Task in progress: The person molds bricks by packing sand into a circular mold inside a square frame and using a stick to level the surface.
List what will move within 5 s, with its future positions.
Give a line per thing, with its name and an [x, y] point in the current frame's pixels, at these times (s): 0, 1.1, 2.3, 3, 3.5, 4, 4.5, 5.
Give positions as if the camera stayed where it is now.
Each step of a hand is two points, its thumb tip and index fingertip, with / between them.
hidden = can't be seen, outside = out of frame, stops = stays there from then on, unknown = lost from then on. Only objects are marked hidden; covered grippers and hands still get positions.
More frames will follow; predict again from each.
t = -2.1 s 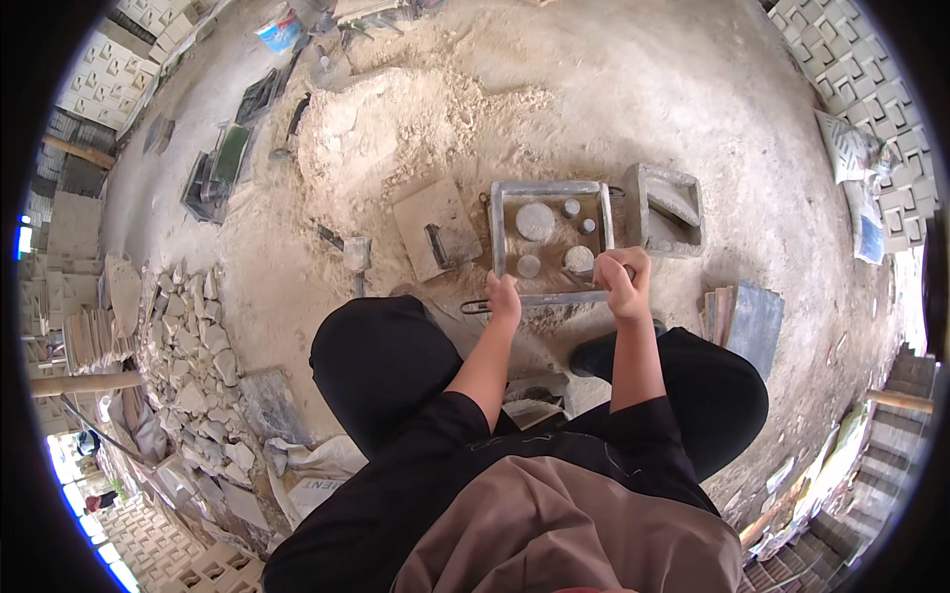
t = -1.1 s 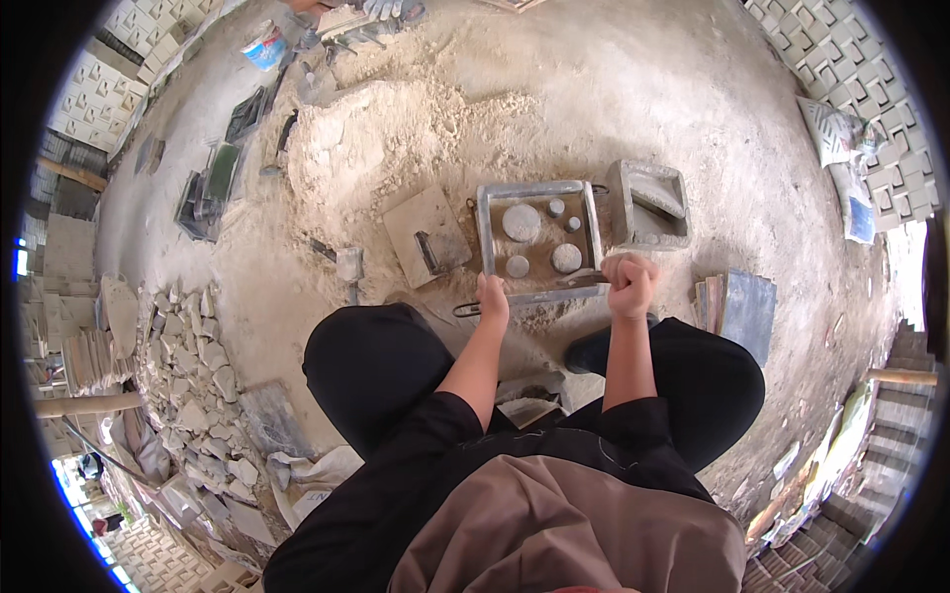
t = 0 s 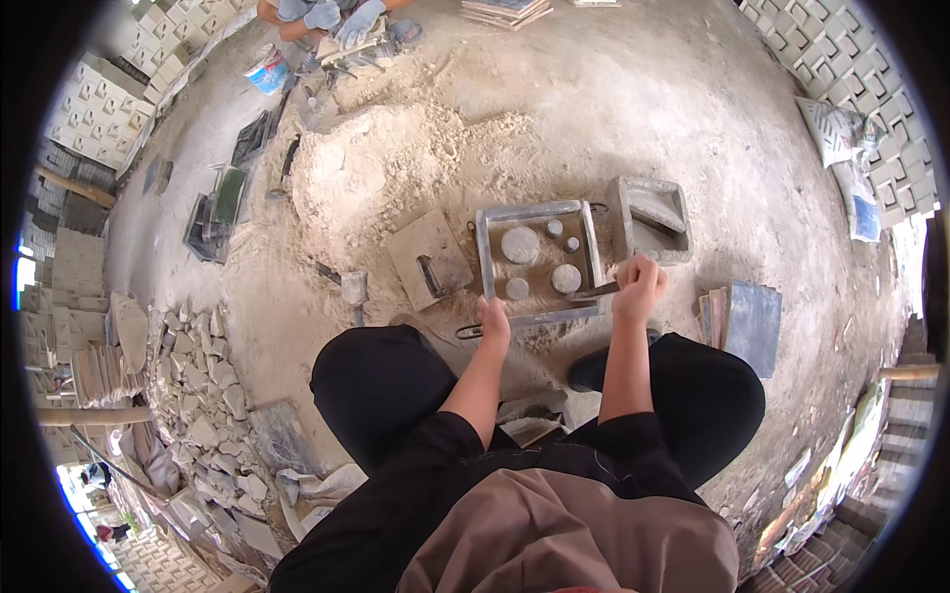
small tamping hammer: [600, 291] [619, 280] [580, 240] [553, 237] [545, 255] [548, 241] stops
left hand: [500, 297]/[487, 293] [505, 298]/[485, 295] [483, 283]/[481, 291] stops
right hand: [641, 255]/[633, 279] [678, 248]/[664, 271] [580, 197]/[594, 232] [560, 234]/[585, 250] [578, 247]/[595, 265] [585, 227]/[601, 253] [590, 217]/[602, 248] [587, 209]/[593, 241]

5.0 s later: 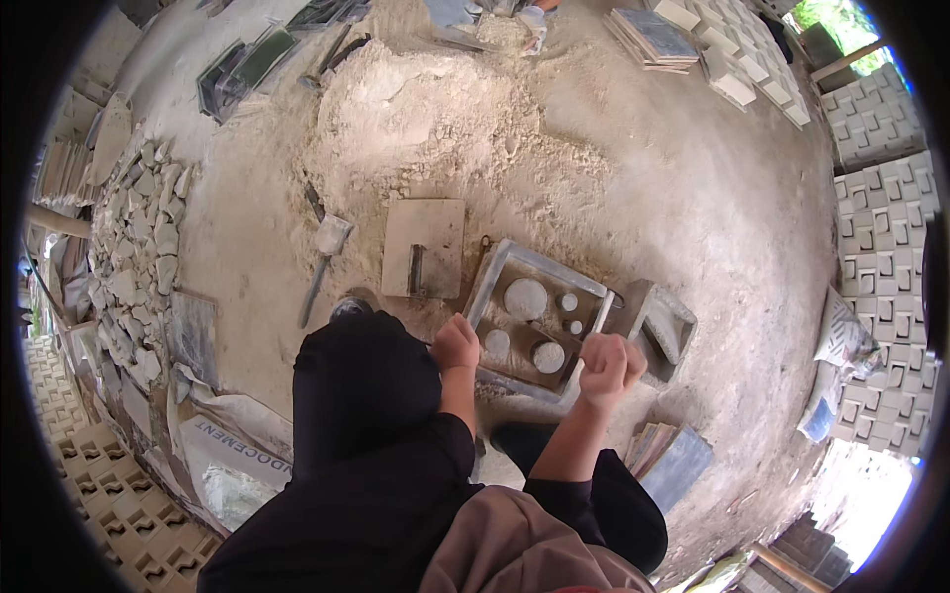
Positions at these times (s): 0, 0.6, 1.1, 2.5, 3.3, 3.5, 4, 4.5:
small tamping hammer: [570, 342] [584, 322] [585, 292] [591, 322] [583, 329] [582, 329] [576, 341] [571, 335]
right hand: [622, 338]/[605, 368] [650, 298]/[622, 320] [656, 271]/[629, 289] [649, 295]/[626, 325] [616, 300]/[600, 327] [619, 311]/[604, 346] [619, 335]/[600, 362] [605, 335]/[589, 360]

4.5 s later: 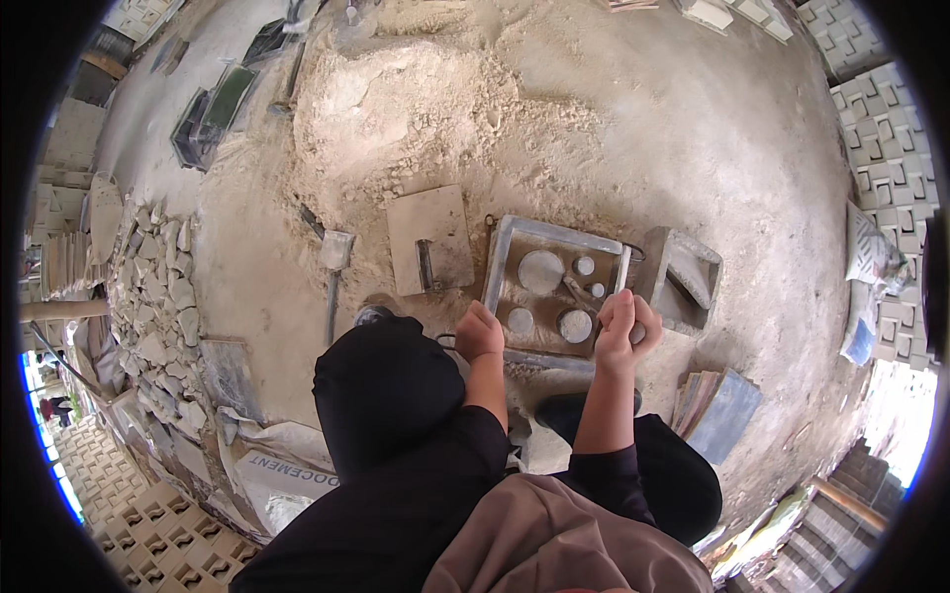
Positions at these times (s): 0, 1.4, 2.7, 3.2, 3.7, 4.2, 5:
small tamping hammer: [588, 302] [570, 319] [578, 317] [589, 317] [584, 325] [594, 323] [606, 310]
right hand: [623, 296]/[612, 325] [592, 319]/[609, 355] [646, 330]/[617, 355] [656, 340]/[631, 360] [619, 343]/[616, 362] [633, 338]/[621, 365] [658, 308]/[639, 338]

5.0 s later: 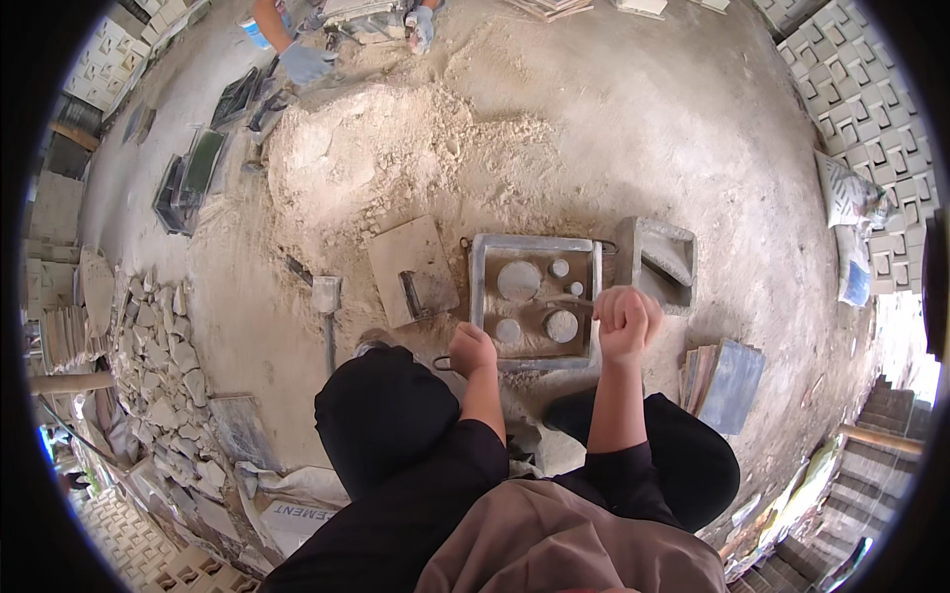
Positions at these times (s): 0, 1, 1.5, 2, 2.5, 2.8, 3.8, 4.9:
small tamping hammer: [579, 302] [592, 274] [592, 275] [581, 278] [563, 290] [576, 298] [586, 309] [609, 318]
right hand: [626, 290]/[616, 322] [633, 254]/[639, 280] [639, 229]/[635, 265] [597, 254]/[611, 287] [570, 274]/[588, 298] [619, 278]/[612, 315] [632, 284]/[623, 316] [666, 289]/[658, 317]

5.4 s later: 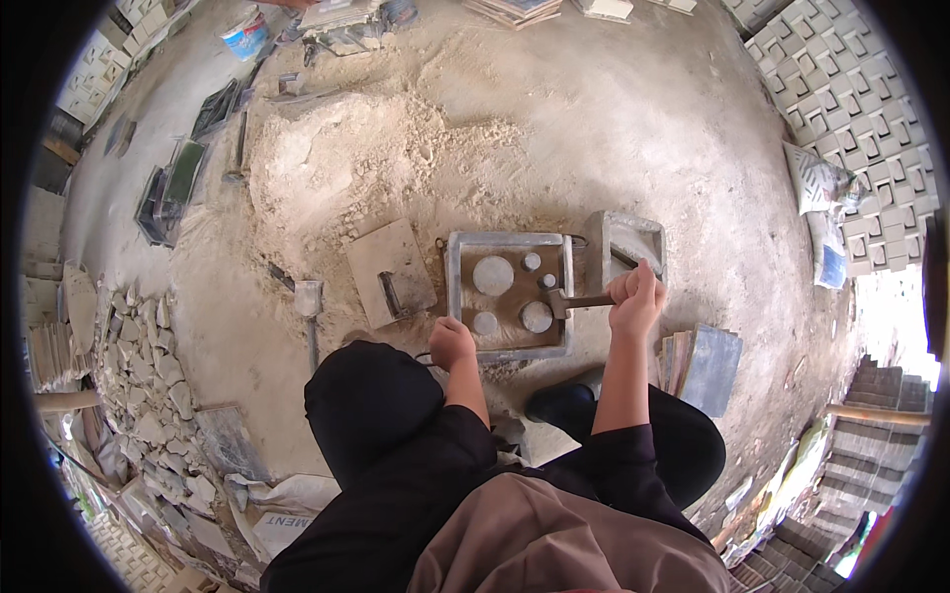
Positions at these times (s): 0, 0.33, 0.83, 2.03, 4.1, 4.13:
small tamping hammer: [585, 302] [595, 291] [597, 290] [590, 270] [568, 241] [569, 245]
right hand: [651, 265]/[641, 303] [666, 255]/[652, 291] [668, 267]/[653, 294] [650, 235]/[642, 262] [606, 201]/[598, 238] [608, 203]/[600, 240]

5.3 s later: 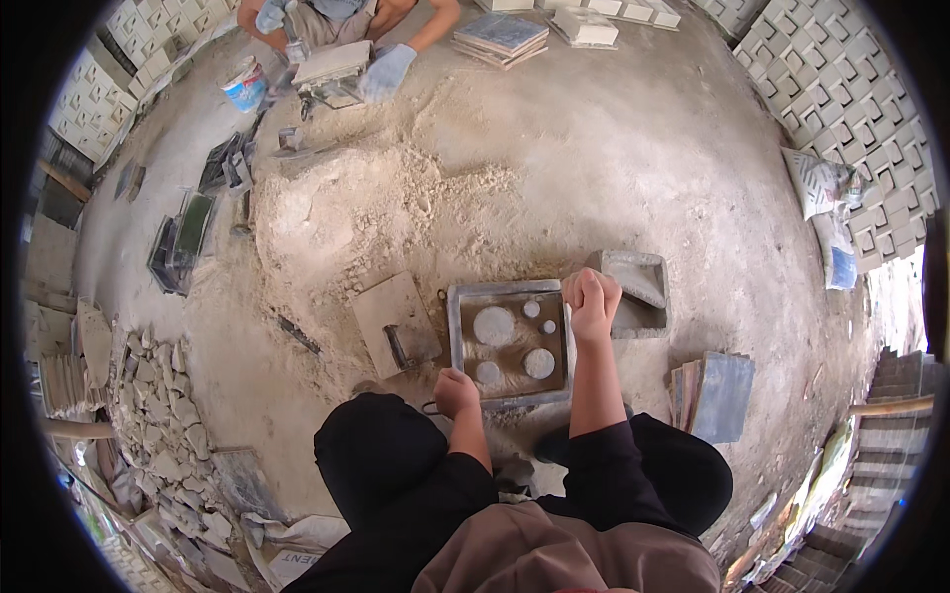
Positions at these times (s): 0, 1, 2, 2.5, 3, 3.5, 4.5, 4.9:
small tamping hammer: [566, 295] [565, 300] [556, 307] [551, 298] [537, 293] [508, 305] [533, 329] [531, 340]
right hand: [585, 269]/[582, 301] [629, 267]/[612, 302] [604, 280]/[590, 312] [603, 273]/[588, 305] [566, 259]/[562, 293] [538, 252]/[531, 286] [574, 293]/[569, 328] [560, 317]/[565, 350]

